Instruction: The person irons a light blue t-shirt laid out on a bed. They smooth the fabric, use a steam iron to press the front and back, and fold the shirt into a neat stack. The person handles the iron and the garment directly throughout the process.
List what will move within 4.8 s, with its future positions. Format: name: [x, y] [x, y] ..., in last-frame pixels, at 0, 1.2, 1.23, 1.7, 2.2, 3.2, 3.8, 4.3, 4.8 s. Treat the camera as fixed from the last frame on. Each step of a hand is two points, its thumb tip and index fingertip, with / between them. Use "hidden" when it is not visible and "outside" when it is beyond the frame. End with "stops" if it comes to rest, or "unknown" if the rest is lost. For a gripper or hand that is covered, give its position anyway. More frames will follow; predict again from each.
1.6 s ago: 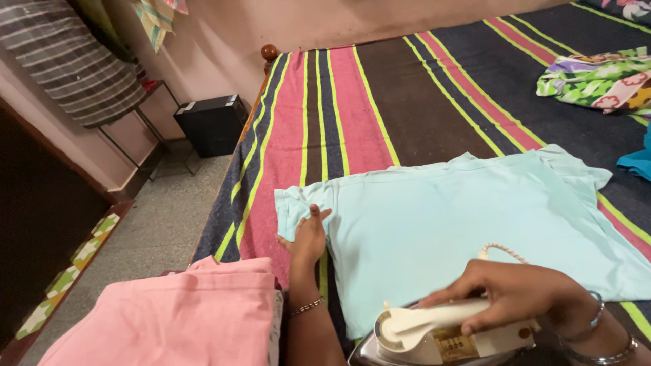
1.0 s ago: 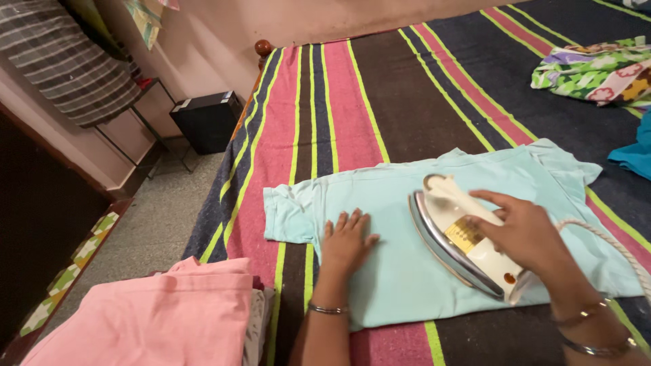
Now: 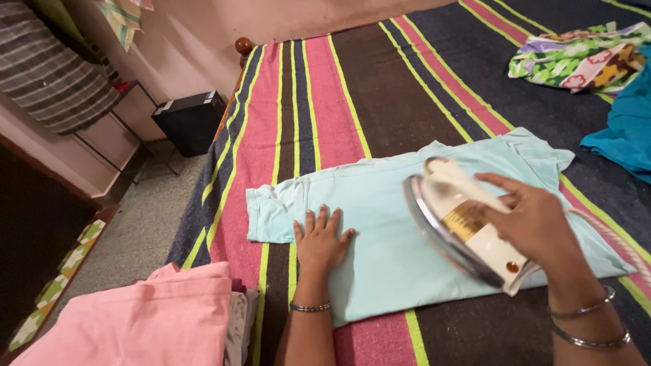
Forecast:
white electric iron: [468, 224] [492, 269] [489, 264] [448, 199] [438, 200] [486, 164] [514, 154] [566, 149] outside
left hand: [352, 230]/[336, 209] [343, 226]/[326, 208] stops
right hand: [475, 209]/[477, 178] [502, 255]/[489, 225] [501, 249]/[489, 223] [456, 200]/[465, 188] [452, 258]/[445, 205] [476, 202]/[487, 179] [495, 191]/[512, 167] [538, 184]/[560, 171] [630, 216]/[647, 205]

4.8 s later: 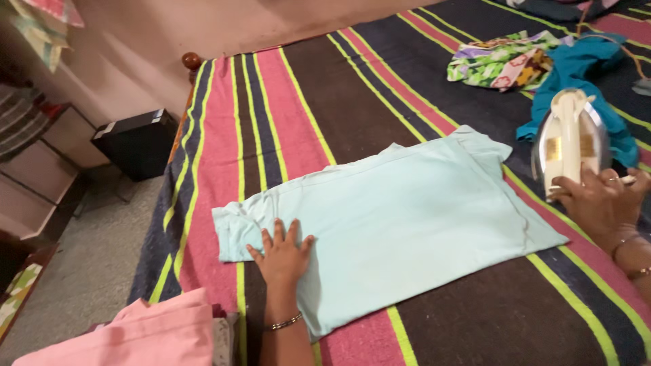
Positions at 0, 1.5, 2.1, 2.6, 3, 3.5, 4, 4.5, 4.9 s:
white electric iron: [572, 144] [602, 125] [599, 127] [596, 131] [566, 154] [564, 160] stops
light blue t-shirt: [387, 224] [387, 224] [387, 224] [387, 224] [396, 227] [395, 229] [399, 227] [399, 220] [382, 209]
left hand: [312, 237]/[293, 221] [309, 235]/[291, 219] [311, 237]/[293, 220] [309, 238]/[293, 222] [272, 229]/[254, 224] [298, 299]/[275, 293] [297, 301]/[278, 302] [310, 288]/[292, 248] [351, 229]/[325, 209]
right hand: [560, 197]/[572, 186] [569, 152]/[574, 157] [575, 161]/[583, 155] [572, 173]/[579, 170] [560, 192]/[567, 192] [555, 240]/[562, 238] [559, 227]/[566, 228] [533, 183]/[540, 175] [408, 179]/[410, 164]

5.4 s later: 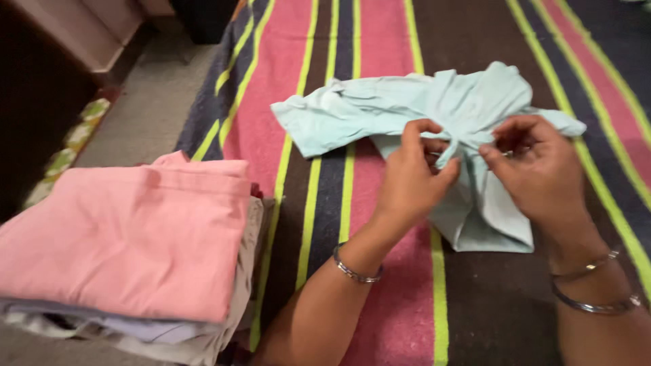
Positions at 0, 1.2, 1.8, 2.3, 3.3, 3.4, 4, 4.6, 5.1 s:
light blue t-shirt: [453, 137] [445, 122] [437, 120] [447, 124] [547, 113] [581, 115] [594, 164] [498, 39] [460, 160]
left hand: [442, 162]/[418, 133] [457, 151]/[432, 120] [450, 167]/[436, 132] [489, 173]/[475, 161] [478, 179]/[456, 161] [479, 152]/[453, 135] outside [407, 85]/[404, 94] [384, 236]/[387, 238]
right hand: [467, 149]/[479, 133] [470, 152]/[473, 142] [466, 164]/[451, 140] [493, 130]/[494, 110] outside outside outside [640, 58]/[620, 50] [562, 225]/[546, 211]

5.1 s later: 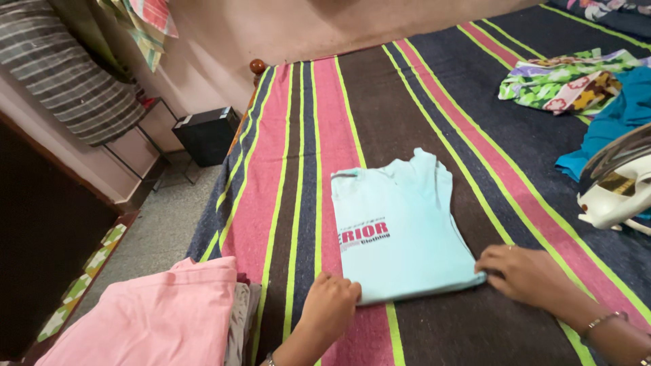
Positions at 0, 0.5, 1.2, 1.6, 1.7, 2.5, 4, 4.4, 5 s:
light blue t-shirt: [402, 232] [405, 230] [411, 236] [412, 239] [411, 241] stops
left hand: [350, 298]/[352, 300] [361, 195]/[353, 189] [376, 221]/[361, 199] [375, 221]/[360, 201] [376, 218]/[362, 200] [354, 202]/[366, 205] [354, 212]/[366, 210] stops
right hand: [487, 278]/[474, 268] [467, 167]/[465, 169] [475, 179]/[483, 174] [477, 183]/[493, 172] [464, 177]/[477, 161] [413, 216]/[411, 209] [477, 175]/[469, 176] [485, 179]/[484, 172] [441, 194]/[443, 174]

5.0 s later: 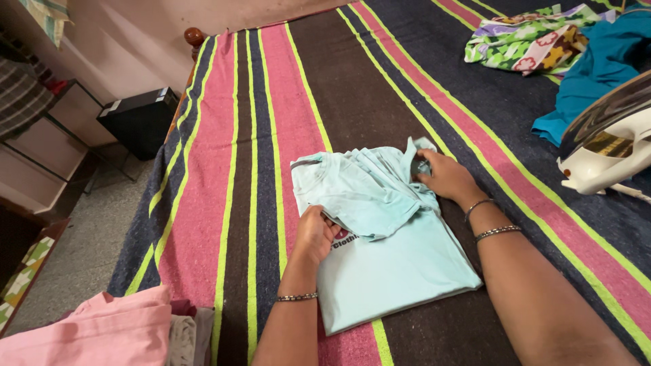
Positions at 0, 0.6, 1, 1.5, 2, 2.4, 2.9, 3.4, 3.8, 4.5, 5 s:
light blue t-shirt: [382, 237] [386, 237] [384, 234] [387, 235] [385, 235] [384, 233] [382, 216] [374, 226] [371, 222] [383, 222] [384, 229]
left hand: [320, 206]/[331, 204] [323, 207]/[333, 203] [320, 206]/[332, 202] [323, 206]/[333, 202] [322, 205]/[332, 203] [315, 203]/[325, 198] [443, 258]/[443, 231] [449, 265]/[450, 262] [439, 250]/[440, 239] [467, 321]/[475, 283] [458, 306]/[479, 283]
right hand: [417, 176]/[418, 153] [497, 181]/[494, 179] [455, 155]/[462, 148] [470, 157]/[480, 158] [493, 185]/[489, 178] [452, 165]/[446, 168] [479, 187]/[502, 194] [491, 164]/[490, 160] [467, 162]/[471, 157] [478, 137]/[490, 143] [466, 137]/[463, 136]

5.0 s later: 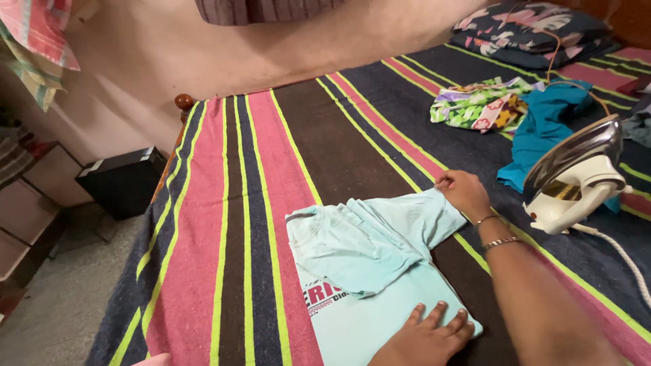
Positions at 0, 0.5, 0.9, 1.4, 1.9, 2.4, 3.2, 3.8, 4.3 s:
white electric iron: [573, 178] [576, 157] [573, 166] [508, 174] [431, 218] [421, 225] [430, 213] [456, 210] [465, 218]
left hand: [453, 350]/[469, 324] outside/[472, 316] [461, 353]/[464, 315] [406, 309]/[390, 270] stops
right hand: [439, 184]/[437, 183] [566, 179]/[607, 165] [559, 183]/[586, 190] [518, 167]/[522, 177] [430, 203]/[445, 211] [423, 215]/[423, 190] [432, 201]/[433, 173] [462, 198]/[466, 171] [470, 202]/[473, 178]

